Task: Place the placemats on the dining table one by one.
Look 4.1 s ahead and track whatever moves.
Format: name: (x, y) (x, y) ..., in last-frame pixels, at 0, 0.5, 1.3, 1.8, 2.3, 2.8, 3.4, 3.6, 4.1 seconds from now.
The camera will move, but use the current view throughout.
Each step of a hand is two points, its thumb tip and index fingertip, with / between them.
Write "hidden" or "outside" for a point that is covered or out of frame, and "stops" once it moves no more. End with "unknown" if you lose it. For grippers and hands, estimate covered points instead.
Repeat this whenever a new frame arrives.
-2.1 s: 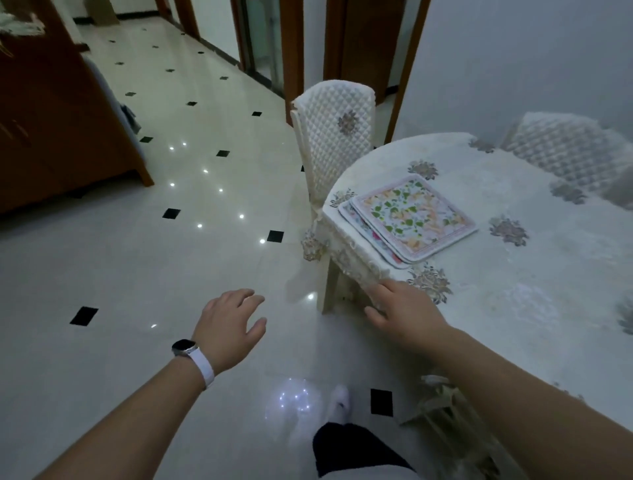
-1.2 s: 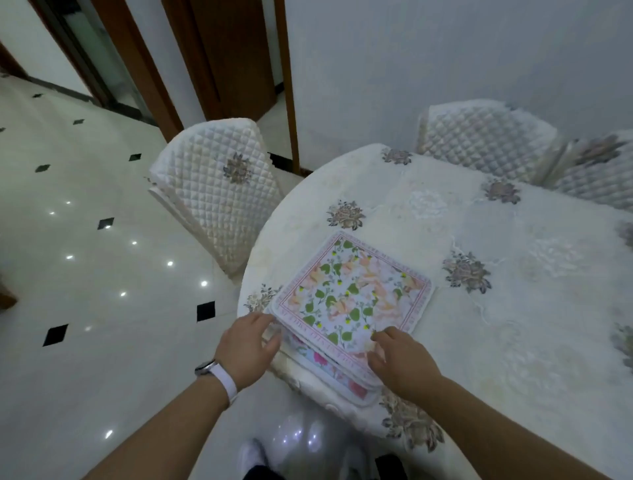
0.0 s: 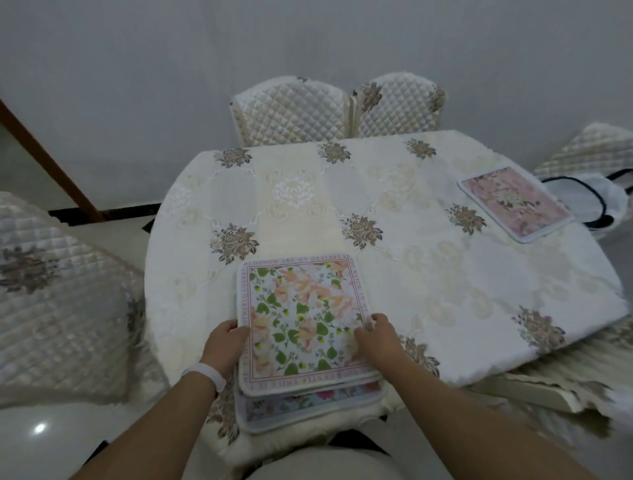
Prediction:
peach lily placemat with pink lettered border: (305, 319) (310, 319) (186, 348) (73, 468) outside outside outside outside outside
left hand: (248, 328)/(248, 324) (260, 326)/(261, 315) (115, 401)/(112, 382) outside outside outside outside outside outside
right hand: (357, 328)/(371, 318) (372, 331)/(371, 329) (262, 332)/(258, 329) (164, 401)/(161, 400) outside outside outside outside outside

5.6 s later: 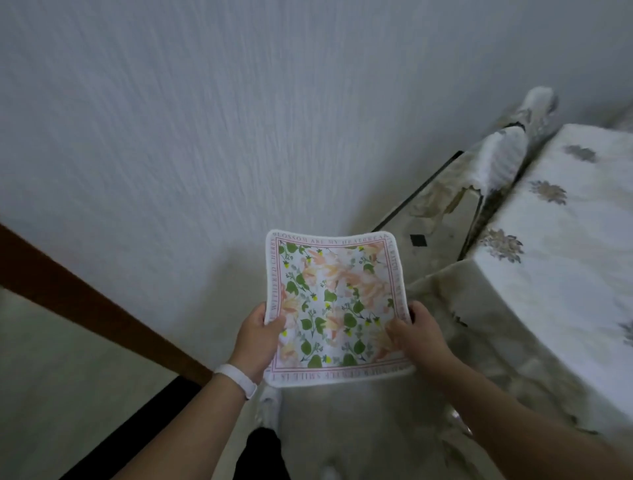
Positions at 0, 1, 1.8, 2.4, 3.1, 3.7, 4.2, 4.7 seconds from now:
peach lily placemat with pink lettered border: (335, 307) (418, 159) (497, 122) (562, 126) (583, 185) (574, 207) (569, 210) (569, 218)
left hand: (282, 317)/(289, 304) (376, 158)/(381, 153) (461, 114)/(466, 111) (533, 116)/(542, 115) (583, 165)/(592, 168) (577, 186)/(580, 192) (564, 195)/(582, 203) (610, 229)/(630, 244)
right hand: (391, 324)/(391, 313) (450, 185)/(456, 180) (531, 142)/(533, 142) (572, 146)/(577, 147) (559, 207)/(561, 207) (543, 222)/(543, 227) (541, 210)/(551, 225) (604, 232)/(630, 246)

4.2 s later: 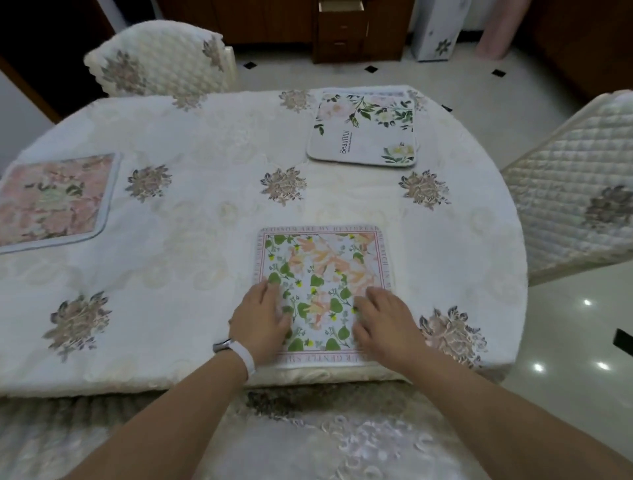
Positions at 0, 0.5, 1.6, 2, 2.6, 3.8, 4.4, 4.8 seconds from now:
left hand: (287, 308)/(276, 282) (312, 243)/(312, 223) (318, 347)/(315, 312) (312, 267)/(315, 240) (287, 273)/(269, 242) (335, 347)/(340, 317) outside/(623, 292) outside
right hand: (359, 323)/(358, 301) (316, 247)/(318, 222) (315, 345)/(320, 313) (316, 261)/(322, 235) (353, 275)/(367, 244) (433, 309)/(429, 287) outside outside

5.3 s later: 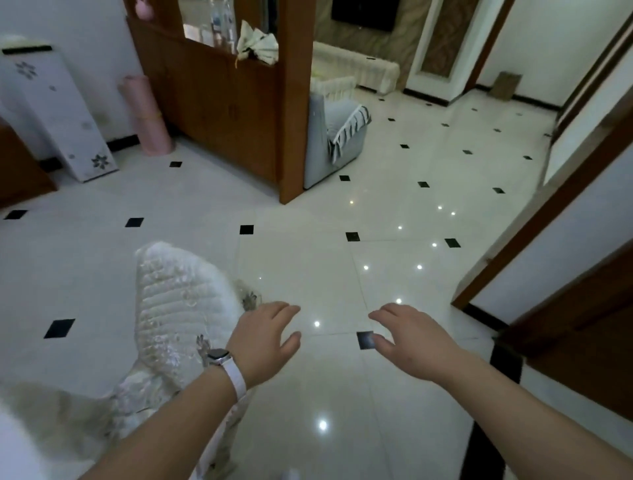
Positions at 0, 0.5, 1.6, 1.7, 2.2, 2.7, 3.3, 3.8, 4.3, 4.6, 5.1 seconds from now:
left hand: (297, 334)/(294, 314) (358, 242)/(352, 233) (223, 145)/(217, 146) (210, 138)/(204, 139) (141, 131)/(131, 132) (54, 137)/(35, 140) outside outside outside outside outside
right hand: (373, 332)/(369, 311) (406, 239)/(401, 229) (253, 132)/(248, 131) (239, 126)/(235, 126) (163, 116)/(154, 116) (69, 112)/(58, 120) outside outside outside outside outside

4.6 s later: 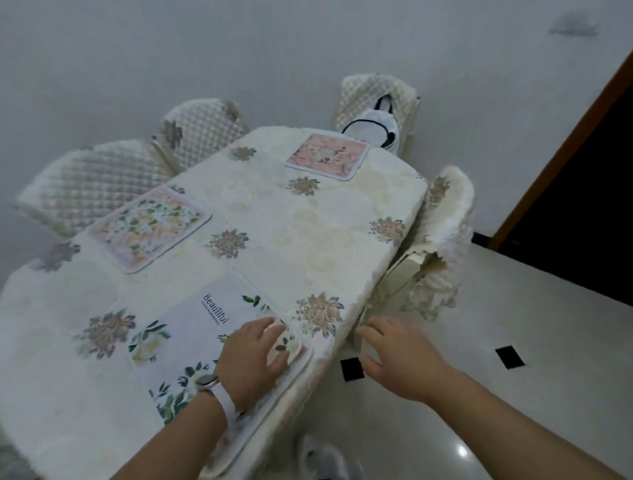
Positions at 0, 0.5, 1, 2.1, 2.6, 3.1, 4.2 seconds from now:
white floral placemat printed "Beautiful": (210, 351) (210, 351) (218, 347) (229, 343) (256, 310) (301, 278) (491, 215)
left hand: (284, 354)/(280, 336) (207, 329)/(203, 321) (164, 382)/(149, 383) (180, 384)/(176, 373) (214, 336)/(213, 329) (256, 292)/(256, 284) (448, 219)/(448, 214)
right hand: (359, 350)/(356, 328) (280, 292)/(276, 277) (255, 293)/(254, 284) (265, 305)/(271, 299) (295, 278)/(298, 277) (350, 259)/(352, 259) (543, 205)/(540, 198)

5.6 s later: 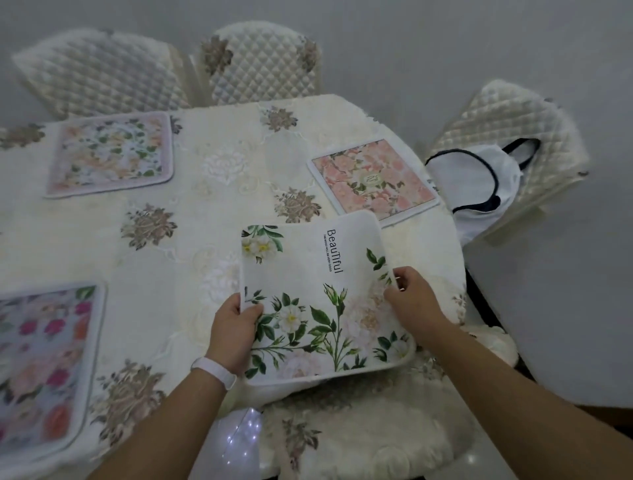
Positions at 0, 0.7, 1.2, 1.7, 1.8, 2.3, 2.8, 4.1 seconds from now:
white floral placemat printed "Beautiful": (321, 299) (306, 301) stops
left hand: (260, 306)/(265, 299) (254, 317)/(255, 310) (292, 320)/(276, 298) (291, 263)/(279, 237) (288, 255)/(277, 231) (262, 262)/(242, 240) (298, 332)/(277, 303) (244, 324)/(224, 303)
right hand: (386, 285)/(385, 277) (369, 285)/(365, 279) (339, 309)/(333, 290) (294, 267)/(286, 242) (291, 259)/(284, 236) (322, 250)/(322, 224) (340, 325)/(333, 293) (358, 289)/(368, 267)

